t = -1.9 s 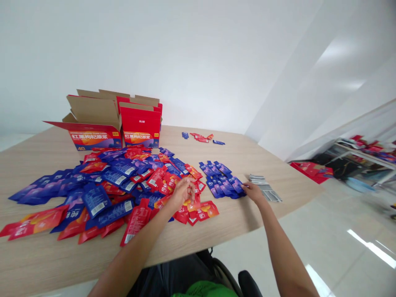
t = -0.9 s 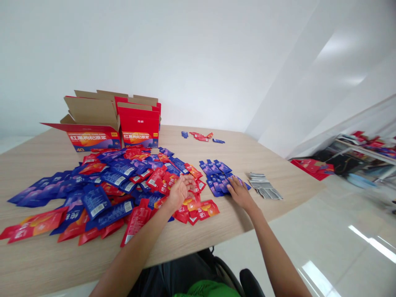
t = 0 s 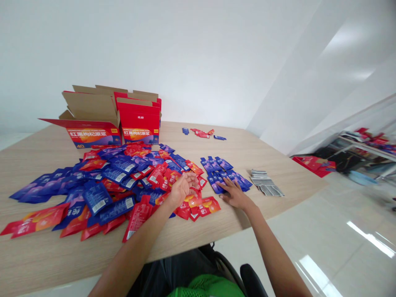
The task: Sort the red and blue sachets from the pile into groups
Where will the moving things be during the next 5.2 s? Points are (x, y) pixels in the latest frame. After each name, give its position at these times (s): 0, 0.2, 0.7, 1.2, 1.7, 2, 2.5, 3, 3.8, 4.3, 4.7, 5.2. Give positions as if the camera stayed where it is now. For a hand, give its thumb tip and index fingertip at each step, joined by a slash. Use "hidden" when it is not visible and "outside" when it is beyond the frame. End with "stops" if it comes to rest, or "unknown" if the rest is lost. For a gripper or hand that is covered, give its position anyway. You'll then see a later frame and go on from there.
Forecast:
blue sachet: (179, 162) (179, 162) (179, 162) (179, 162) (179, 162) (179, 162) (179, 162) (179, 162) (178, 161) (174, 164) (173, 160) (171, 158)
left hand: (185, 173)/(195, 176) (185, 173)/(194, 175) (186, 173)/(195, 176) (185, 174)/(195, 176) (186, 174)/(196, 177) (185, 173)/(195, 175) (189, 177)/(198, 180) (186, 175)/(195, 182) (173, 163)/(171, 164) (165, 163)/(165, 163) (165, 159)/(167, 161) (168, 161)/(165, 164)
right hand: (222, 195)/(217, 183) (221, 195)/(218, 185) (222, 198)/(221, 184) (224, 191)/(221, 181) (216, 166)/(219, 162) (216, 164)/(220, 167) (207, 164)/(205, 160) (183, 165)/(182, 159) (178, 166)/(180, 163) (174, 171)/(175, 162) (173, 166)/(170, 163) (169, 174)/(165, 173)

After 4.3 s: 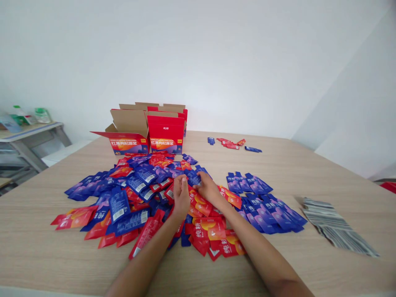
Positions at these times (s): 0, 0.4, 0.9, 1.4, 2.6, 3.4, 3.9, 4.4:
blue sachet: (194, 178) (193, 175) (189, 174) (185, 173) hidden (241, 183) stops
blue sachet: hidden hidden hidden hidden (196, 179) (193, 177) (188, 189) (188, 179)
right hand: (195, 185)/(196, 175) (193, 182)/(189, 178) (186, 192)/(182, 190) (192, 178)/(197, 183) unknown

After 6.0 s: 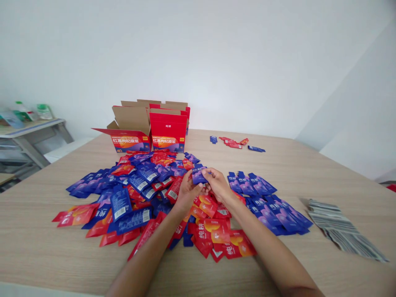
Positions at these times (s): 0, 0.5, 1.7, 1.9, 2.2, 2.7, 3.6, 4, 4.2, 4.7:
blue sachet: (199, 175) (200, 170) (206, 165) (203, 166) (210, 164) (255, 180) (255, 184) stops
blue sachet: (207, 170) (207, 170) (207, 170) (207, 170) (207, 170) (207, 170) (207, 170) (208, 169) (213, 168) (185, 176)
left hand: (203, 183)/(193, 169) (196, 181)/(195, 180) (194, 179)/(198, 182) (198, 179)/(196, 187) (201, 181)/(202, 186) (200, 182)/(201, 185) (189, 176)/(190, 183) (191, 176)/(192, 183) (193, 176)/(194, 178) (187, 171)/(192, 182)
right hand: (202, 170)/(201, 174) (197, 177)/(196, 171) (203, 170)/(202, 172) unknown

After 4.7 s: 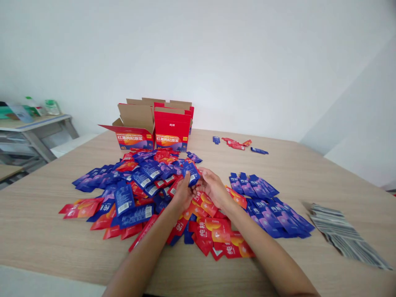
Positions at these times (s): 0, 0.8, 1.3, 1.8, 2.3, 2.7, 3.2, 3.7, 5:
blue sachet: (191, 172) (192, 171) (195, 170) (268, 173) (264, 184) (265, 185) (266, 187) stops
left hand: (190, 170)/(194, 181) (196, 176)/(195, 191) (206, 182)/(201, 185) unknown
right hand: (200, 173)/(195, 169) (201, 183)/(193, 180) (200, 173)/(199, 180) (276, 177)/(272, 177) (264, 181)/(269, 179) unknown

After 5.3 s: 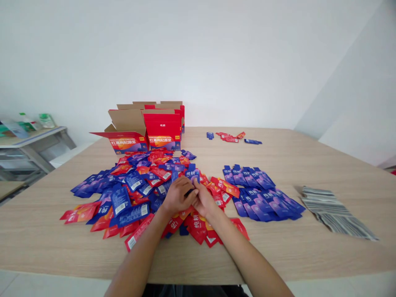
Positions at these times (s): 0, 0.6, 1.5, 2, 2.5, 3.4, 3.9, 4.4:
blue sachet: (192, 177) (196, 176) (199, 171) (199, 170) (197, 170) (177, 185) (280, 200) (294, 204)
left hand: (194, 188)/(194, 191) (175, 172)/(169, 164) (193, 182)/(192, 170) (194, 181)/(191, 183) unknown

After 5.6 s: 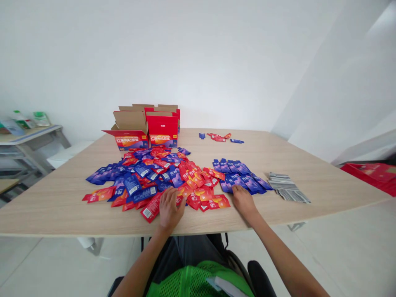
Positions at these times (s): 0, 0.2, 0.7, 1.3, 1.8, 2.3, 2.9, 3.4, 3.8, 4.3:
blue sachet: (175, 177) (175, 177) (175, 177) (175, 177) (175, 177) (175, 177) (175, 177) (174, 174) (174, 173) (170, 168)
left hand: (183, 197)/(181, 193) (182, 196)/(180, 193) (182, 196)/(180, 193) (184, 190)/(180, 181) (183, 190)/(179, 182) (179, 191)/(177, 183) (179, 186)/(179, 178) (179, 178)/(171, 172) (176, 173)/(168, 170) (170, 168)/(168, 168)
right hand: (238, 195)/(231, 189) (238, 194)/(231, 189) (236, 193)/(231, 190) (228, 196)/(231, 188) (225, 195)/(226, 185) (185, 173)/(186, 163) (179, 177)/(180, 168) (184, 172)/(182, 170) (196, 166)/(194, 162) (196, 172)/(201, 169)

